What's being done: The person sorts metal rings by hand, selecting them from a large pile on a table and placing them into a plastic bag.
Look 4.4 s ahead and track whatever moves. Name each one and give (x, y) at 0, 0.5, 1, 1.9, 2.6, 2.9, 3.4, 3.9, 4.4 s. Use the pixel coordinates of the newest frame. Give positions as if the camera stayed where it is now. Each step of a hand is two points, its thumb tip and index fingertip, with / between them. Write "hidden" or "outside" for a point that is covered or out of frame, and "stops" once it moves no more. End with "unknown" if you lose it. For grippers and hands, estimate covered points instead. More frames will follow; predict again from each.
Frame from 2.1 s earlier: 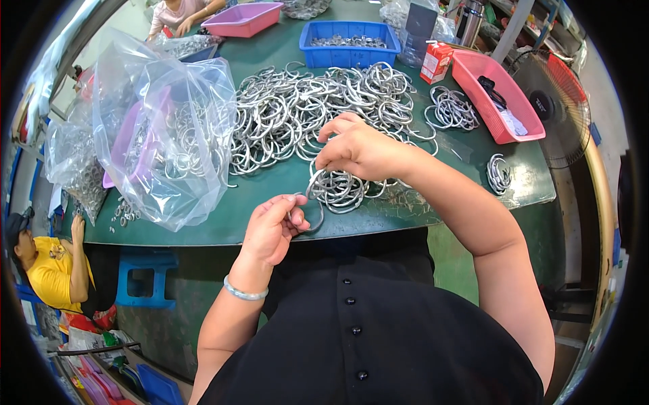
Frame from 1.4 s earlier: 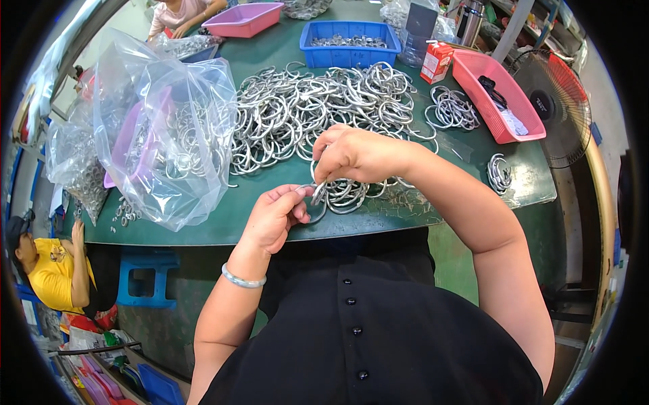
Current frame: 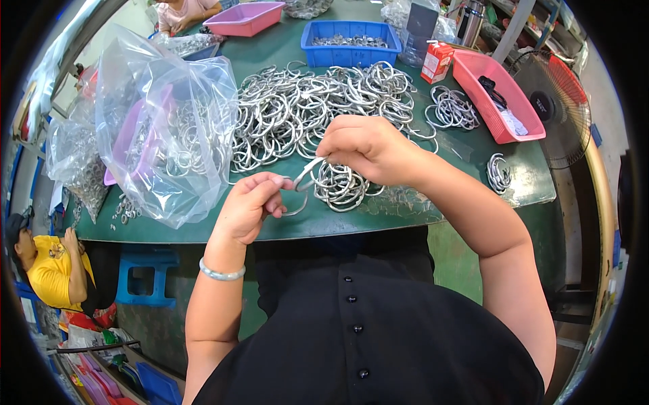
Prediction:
silver metal ring: (291, 198) (291, 205) (294, 204) (277, 205) (280, 212) (287, 216) (296, 217) (290, 210) (291, 212)
silver metal ring: (308, 173) (302, 204) (305, 204) (279, 201) (283, 211) (292, 214) (300, 216) stops
left hand: (281, 179)/(291, 187) (273, 192)/(285, 193) (276, 190)/(287, 190) (256, 192)/(266, 200) (264, 202)/(273, 199) (274, 201)/(282, 200) (295, 210)/(298, 203) (290, 212)/(289, 198) (290, 215)/(291, 199)
right hand: (332, 164)/(326, 157) (338, 202)/(323, 173) (340, 201)/(328, 170) (354, 198)/(345, 188) (360, 220)/(358, 210) (366, 221)/(365, 209) (370, 228)/(366, 218) (360, 198)/(354, 181) (349, 202)/(339, 188)

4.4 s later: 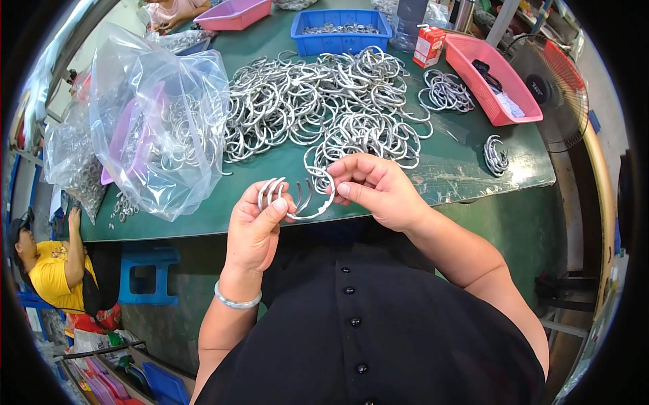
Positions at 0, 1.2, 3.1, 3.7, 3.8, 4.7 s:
left hand: (282, 200)/(282, 185) (267, 196)/(276, 184) (167, 160)/(162, 145) (317, 181)/(312, 161) (316, 181)/(312, 162) (321, 182)/(317, 164)
right hand: (342, 185)/(330, 171) (340, 194)/(331, 180) (345, 141)/(340, 133) (341, 158)/(341, 151) (339, 156)/(337, 149) (322, 144)/(323, 140)

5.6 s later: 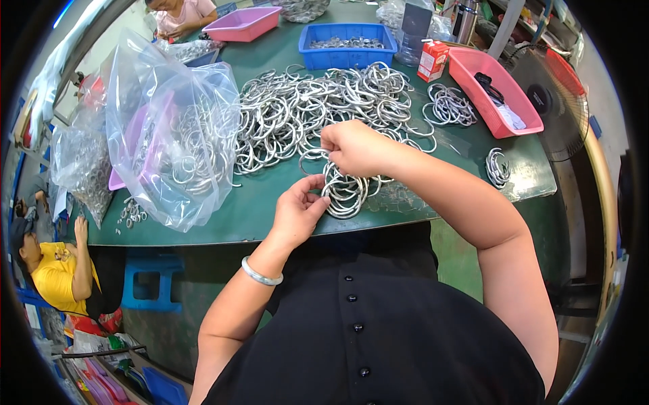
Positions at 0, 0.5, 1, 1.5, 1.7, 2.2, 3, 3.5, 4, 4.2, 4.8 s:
silver metal ring: (320, 162) (332, 161) (326, 176) (327, 196) (317, 185) (306, 180) (280, 201) (310, 213) (313, 216) (312, 216) (289, 215)
silver metal ring: hidden hidden hidden hidden hidden hidden hidden (326, 208) (325, 209) (323, 208) (290, 211)
left hand: (328, 199)/(325, 179) (329, 200)/(328, 180) (303, 187)/(307, 179) (309, 192)/(319, 190) (299, 186)/(309, 183) (291, 186)/(299, 182) (277, 197)/(282, 198) (305, 213)/(311, 210) (311, 219)/(314, 216) (307, 221)/(309, 217) (278, 210)/(282, 209)
right hand: (335, 153)/(330, 151) (350, 152)/(349, 150) (342, 158)/(334, 157) (328, 174)/(317, 167) (336, 161)/(324, 151) (366, 211)/(362, 205) (367, 222)/(365, 219) (360, 225)/(354, 219) stops

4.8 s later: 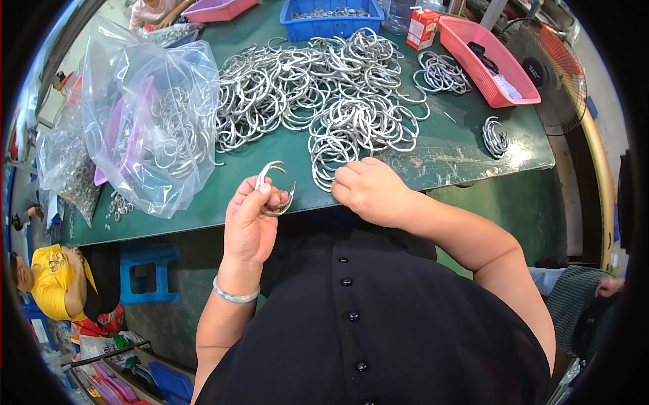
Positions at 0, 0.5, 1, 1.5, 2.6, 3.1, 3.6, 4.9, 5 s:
silver metal ring: hidden hidden hidden (302, 182) (302, 185) (268, 188) hidden hidden hidden
silver metal ring: hidden hidden hidden hidden hidden hidden (319, 150) (313, 166) (312, 166)
left hand: (262, 185)/(266, 184) (261, 185)/(265, 185) (272, 184)/(273, 183) (280, 184)/(277, 181) (288, 196)/(273, 188) (256, 185)/(256, 172) (262, 183)/(264, 171) (286, 183)/(277, 162) (284, 183)/(275, 161)
right hand: (348, 197)/(344, 190) (346, 196)/(343, 189) (352, 170)/(347, 162) (345, 186)/(332, 173) (347, 176)/(334, 167) (351, 177)/(343, 169) (344, 159)/(338, 153) (327, 178)/(317, 175) (326, 179)/(315, 177)

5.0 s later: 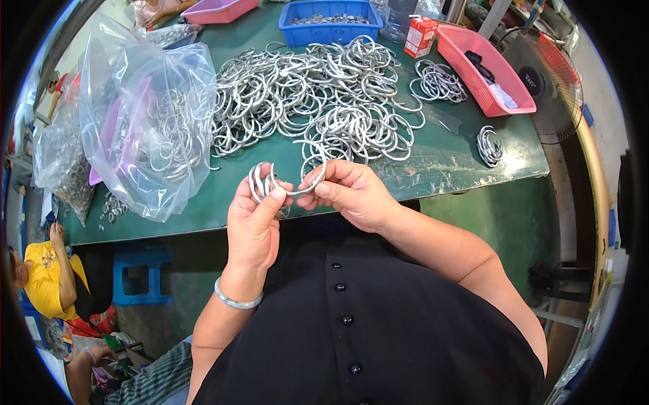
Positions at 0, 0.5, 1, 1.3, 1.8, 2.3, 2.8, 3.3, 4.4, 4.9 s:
silver metal ring: (268, 188) (256, 193) (253, 201) (256, 201) (261, 200) (259, 199) (256, 197) (249, 192) hidden hidden
silver metal ring: (307, 174) (261, 193) hidden hidden hidden hidden hidden hidden hidden hidden
silver metal ring: hidden hidden hidden (314, 166) (317, 155) (301, 149) (277, 183) (278, 185) hidden hidden
left hand: (278, 190)/(270, 167) (249, 193)/(248, 170) (246, 195)/(244, 179) (252, 194)/(252, 179) (258, 192)/(258, 178) unknown
right hand: (321, 187)/(310, 184) (329, 160)/(325, 160) (320, 157)/(319, 153) (320, 152)/(316, 149) (321, 145)/(317, 136) (315, 131)/(311, 128) (316, 180)/(303, 177) (318, 188)/(310, 182) (341, 204)/(333, 197) (339, 205)/(329, 194)

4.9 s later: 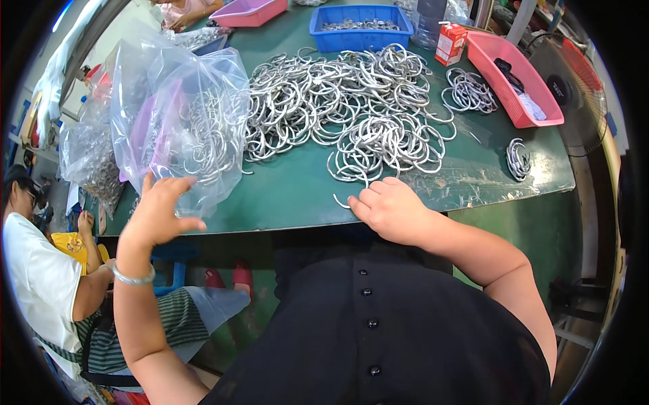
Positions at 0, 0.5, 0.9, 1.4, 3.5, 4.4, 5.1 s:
clear plastic bag: (182, 127) (163, 91) (170, 101) (168, 110) stops
silver metal ring: (352, 196) (351, 198) (344, 203) (328, 193) (298, 196) hidden (301, 204)
left hand: (197, 221)/(193, 187) (119, 122)/(121, 114) (135, 150)/(137, 127) (328, 220)/(333, 200) (283, 188)/(293, 193) unknown
right hand: (368, 214)/(358, 204) (370, 219)/(362, 210) (369, 222)/(359, 212) (349, 221)/(342, 210) (364, 139)/(362, 138) (392, 144)/(392, 137) (368, 118)/(366, 114)

